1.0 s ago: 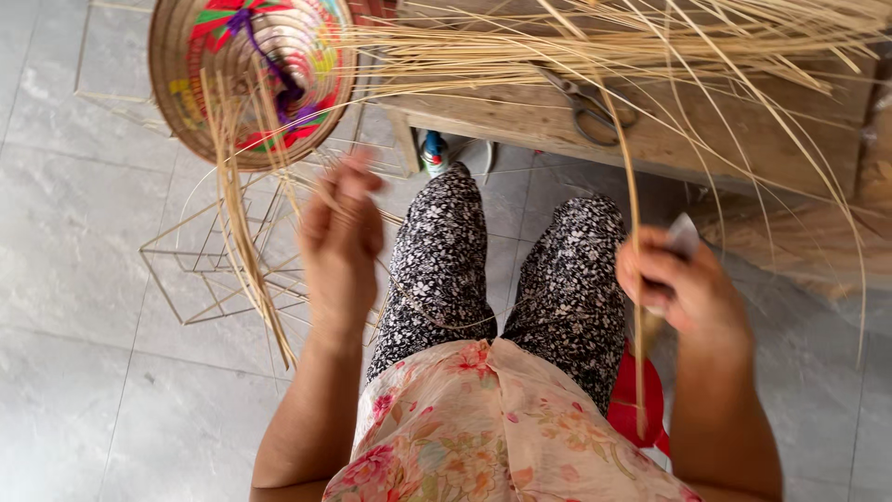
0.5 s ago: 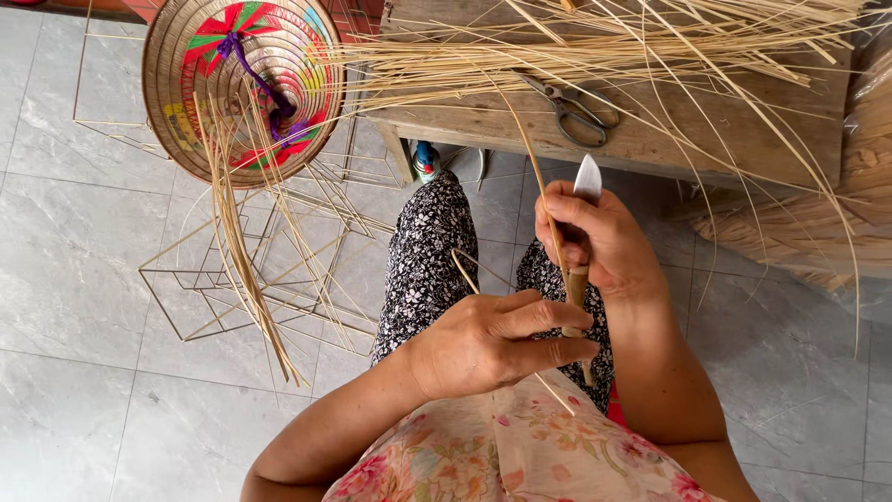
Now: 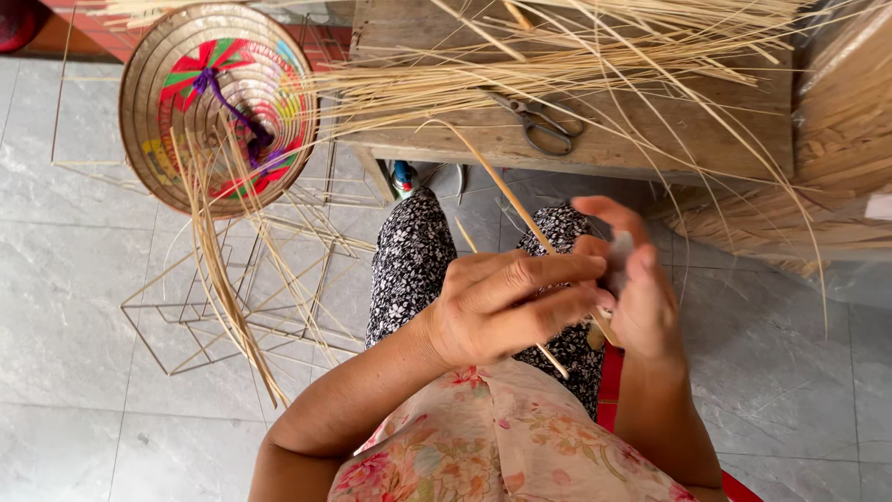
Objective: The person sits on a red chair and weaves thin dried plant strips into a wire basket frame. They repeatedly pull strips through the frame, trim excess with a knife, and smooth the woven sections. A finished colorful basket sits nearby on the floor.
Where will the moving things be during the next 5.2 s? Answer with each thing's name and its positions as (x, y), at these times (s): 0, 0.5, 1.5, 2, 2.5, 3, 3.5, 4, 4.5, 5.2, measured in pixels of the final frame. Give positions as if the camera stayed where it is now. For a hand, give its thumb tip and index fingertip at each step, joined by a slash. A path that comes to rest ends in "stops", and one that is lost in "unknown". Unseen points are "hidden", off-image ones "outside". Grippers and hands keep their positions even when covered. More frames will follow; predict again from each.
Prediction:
wooden-handled knife: (609, 293) (674, 382) (607, 338) (599, 328) (594, 324) (604, 318) (589, 313) (582, 304) (582, 293) (544, 311)
wide flat bamboo strip: (527, 220) (575, 237) (569, 242) (564, 240) (559, 238) (558, 240) (550, 240) (551, 220) (550, 215) (459, 165)
thin curved bamboo strip: (507, 301) (552, 321) (528, 267) (530, 270) (527, 260) (515, 255) (504, 263) (491, 243) (502, 231) (309, 77)
left hand: (584, 312)/(595, 299) (640, 317)/(648, 299) (558, 249)/(572, 226) (544, 254)/(562, 232) (551, 250)/(556, 227) (536, 253)/(554, 227) (528, 248)/(540, 234) (540, 232)/(544, 197) (538, 232)/(560, 197) (384, 48)/(397, 69)
right hand: (656, 257)/(586, 213) (728, 365)/(685, 295) (625, 272)/(585, 231) (605, 250)/(579, 237) (595, 248)/(573, 235) (602, 235)/(583, 232) (576, 243)/(557, 228) (553, 232)/(541, 222) (558, 218)/(544, 210) (508, 263)/(506, 260)

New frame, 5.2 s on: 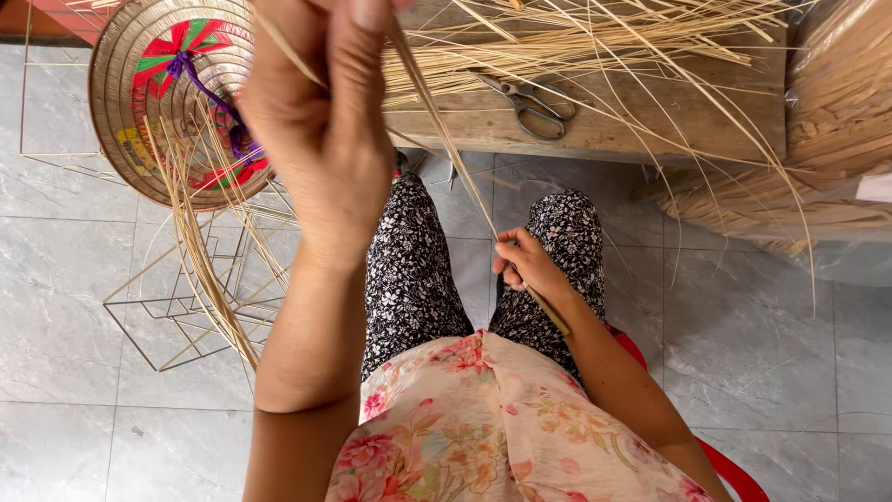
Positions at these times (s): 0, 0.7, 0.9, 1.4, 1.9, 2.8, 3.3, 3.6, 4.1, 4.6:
wooden-handled knife: (534, 294) (612, 291) (648, 274) (520, 245) (603, 234) (551, 204) (531, 280) (533, 282) stops
wide flat bamboo strip: (449, 146) (380, 98) (395, 124) (447, 183) (423, 244) (474, 262) (497, 265) stops
thin curved bamboo strip: (288, 50) (156, 42) (197, 70) (337, 139) (286, 169) (366, 212) (432, 245) (441, 249) (447, 251) (451, 257)
left hand: (373, 17)/(387, 42) (192, 11)/(221, 28) (241, 39)/(254, 39) (379, 114)/(387, 117) (333, 142)/(341, 145) (424, 188)/(421, 173) (480, 210)/(473, 196) stops
right hand: (498, 247)/(496, 244) (617, 237)/(610, 229) (680, 218)/(683, 213) (481, 226)/(490, 225) (568, 205)/(562, 204) (505, 171)/(501, 161) (507, 214)/(483, 187) (505, 219)/(486, 195) (507, 218)/(488, 196) (511, 215)/(495, 197)

